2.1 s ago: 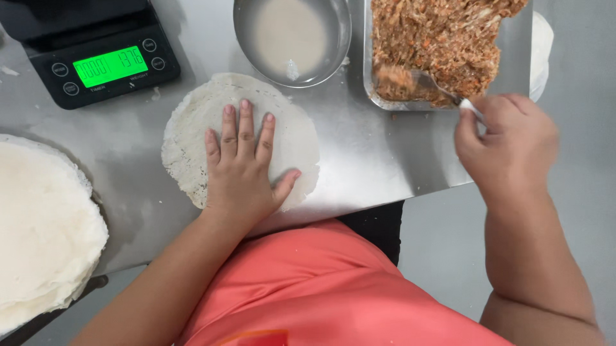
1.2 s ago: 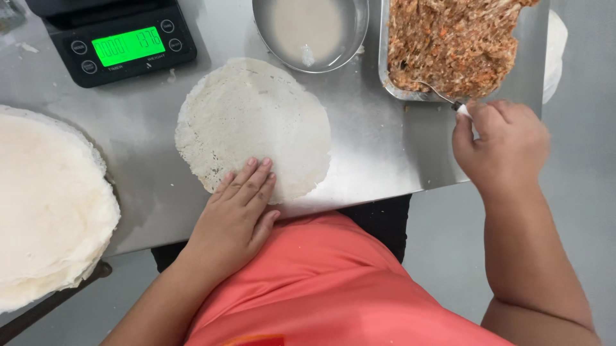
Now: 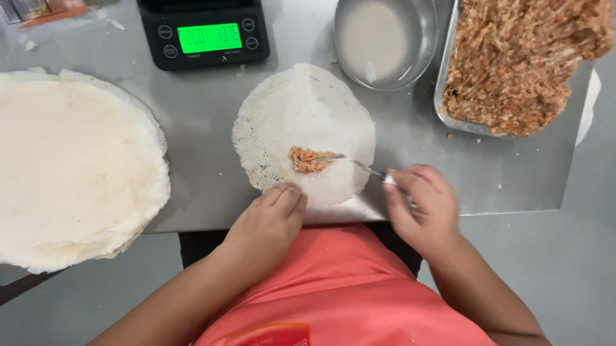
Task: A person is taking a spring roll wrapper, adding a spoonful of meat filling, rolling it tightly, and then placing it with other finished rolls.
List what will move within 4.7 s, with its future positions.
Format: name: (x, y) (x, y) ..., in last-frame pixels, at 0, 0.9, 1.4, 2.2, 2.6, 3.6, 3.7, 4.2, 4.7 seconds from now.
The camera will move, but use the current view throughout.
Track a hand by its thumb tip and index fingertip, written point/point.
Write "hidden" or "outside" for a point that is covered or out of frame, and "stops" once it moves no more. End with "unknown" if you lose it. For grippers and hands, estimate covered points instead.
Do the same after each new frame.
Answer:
white-handled metal fork: (379, 176) (493, 137) stops
thin spring roll wrapper: (304, 136) (304, 136) (304, 136) (304, 136) (304, 136) (309, 114) (308, 118) (304, 143) (317, 139)
left hand: (299, 222)/(305, 207) (304, 207)/(299, 208) (305, 206)/(301, 204) (305, 206)/(298, 207) (304, 206)/(299, 208) (275, 134)/(266, 147) (276, 181)/(282, 159) (270, 205)/(266, 193) (308, 191)/(309, 182)
right hand: (388, 190)/(389, 181) (378, 179)/(367, 172) (354, 175)/(345, 148) (351, 172)/(347, 162) (443, 154)/(465, 120) (350, 154)/(347, 151) (347, 181)/(335, 162) (329, 198)/(329, 187) (335, 197)/(321, 182)

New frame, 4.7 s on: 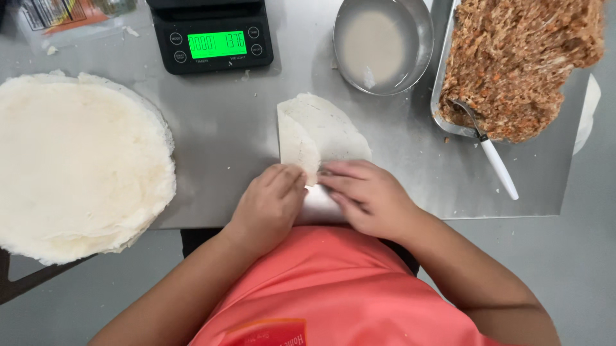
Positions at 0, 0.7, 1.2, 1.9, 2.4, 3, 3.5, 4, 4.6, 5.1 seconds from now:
thin spring roll wrapper: (316, 142) (321, 143) (307, 144) (305, 146) (306, 143) (307, 137) (308, 130) (310, 120) (310, 142) (313, 142)
left hand: (306, 192)/(307, 184) (307, 198)/(316, 184) (301, 199)/(309, 185) (303, 199)/(307, 184) (305, 197)/(308, 181) (297, 170)/(296, 161) (290, 129)/(293, 124) (298, 118)/(288, 124) (300, 147)/(293, 143) (305, 152)/(300, 149)
right hand: (332, 198)/(318, 183) (360, 191)/(351, 174) (334, 196)/(335, 128) (318, 208)/(293, 125) (330, 205)/(309, 127) (320, 163)/(320, 160) (327, 127)/(319, 122) (326, 122)/(328, 124) (326, 145)/(327, 142) (317, 158)/(314, 134)

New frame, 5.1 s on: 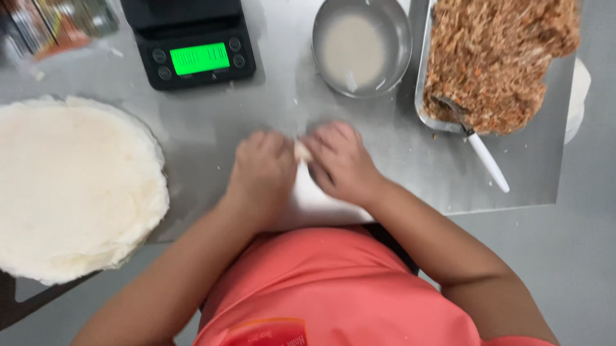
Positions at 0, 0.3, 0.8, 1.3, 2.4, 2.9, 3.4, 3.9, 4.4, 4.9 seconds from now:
thin spring roll wrapper: (301, 151) (245, 87) hidden hidden hidden hidden hidden hidden hidden hidden
thin spring roll wrapper: hidden hidden hidden (105, 166) (307, 172) (308, 167) (305, 172) (310, 166) (314, 176) (316, 161)
left hand: (294, 161)/(289, 159) (235, 117)/(217, 107) (171, 132)/(180, 115) (156, 196)/(160, 207) (278, 228)/(280, 209) (278, 222)/(291, 218) (295, 223)/(294, 229) (286, 216)/(290, 230) (276, 222)/(265, 237) (280, 177)/(275, 186)
right hand: (306, 166)/(301, 144) (343, 180)/(349, 156) (346, 174)/(346, 158) (346, 179)/(346, 164) (310, 209)/(297, 176) (295, 222)/(297, 219) (307, 211)/(302, 219) (311, 193)/(310, 190) (323, 179)/(320, 181) (302, 179)/(306, 172)

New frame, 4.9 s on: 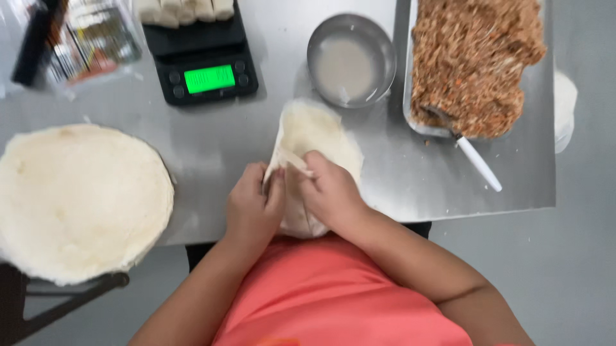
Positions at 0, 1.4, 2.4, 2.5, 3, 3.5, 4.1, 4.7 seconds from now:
white-handled metal fork: (460, 140) (460, 140) (463, 139) (489, 122) (493, 133) (481, 145) (348, 180) (481, 133)
thin spring roll wrapper: (313, 163) (310, 155) (304, 153) stops
spoonful of meat filling: hidden hidden hidden hidden (440, 104) (436, 118) (309, 167) (309, 167)
left hand: (278, 178)/(274, 187) (318, 231)/(322, 214) (350, 176)/(348, 132) (350, 176)/(351, 131) (352, 176)/(353, 133) (346, 230)/(347, 189) (321, 250)/(331, 235) (294, 225)/(300, 216)
right hand: (300, 182)/(304, 176) (347, 89)/(351, 92) (471, 159)/(470, 144) (507, 139)/(495, 120) (508, 145)/(496, 135) (498, 159)/(487, 149) (361, 199)/(350, 182) (492, 149)/(488, 134)

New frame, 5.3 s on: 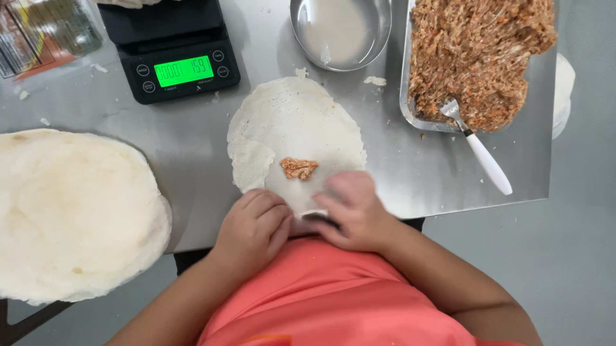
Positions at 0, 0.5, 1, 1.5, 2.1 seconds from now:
thin spring roll wrapper: (296, 147) (290, 130) (287, 127) (285, 152) (293, 155)
left hand: (295, 223)/(290, 219) (303, 185)/(300, 180) (259, 189)/(265, 169) (259, 215)/(264, 200) (291, 218)/(298, 205)
right hand: (311, 227)/(314, 203) (320, 184)/(316, 165) (333, 187)/(318, 167) (289, 207)/(282, 181) (313, 210)/(310, 199)

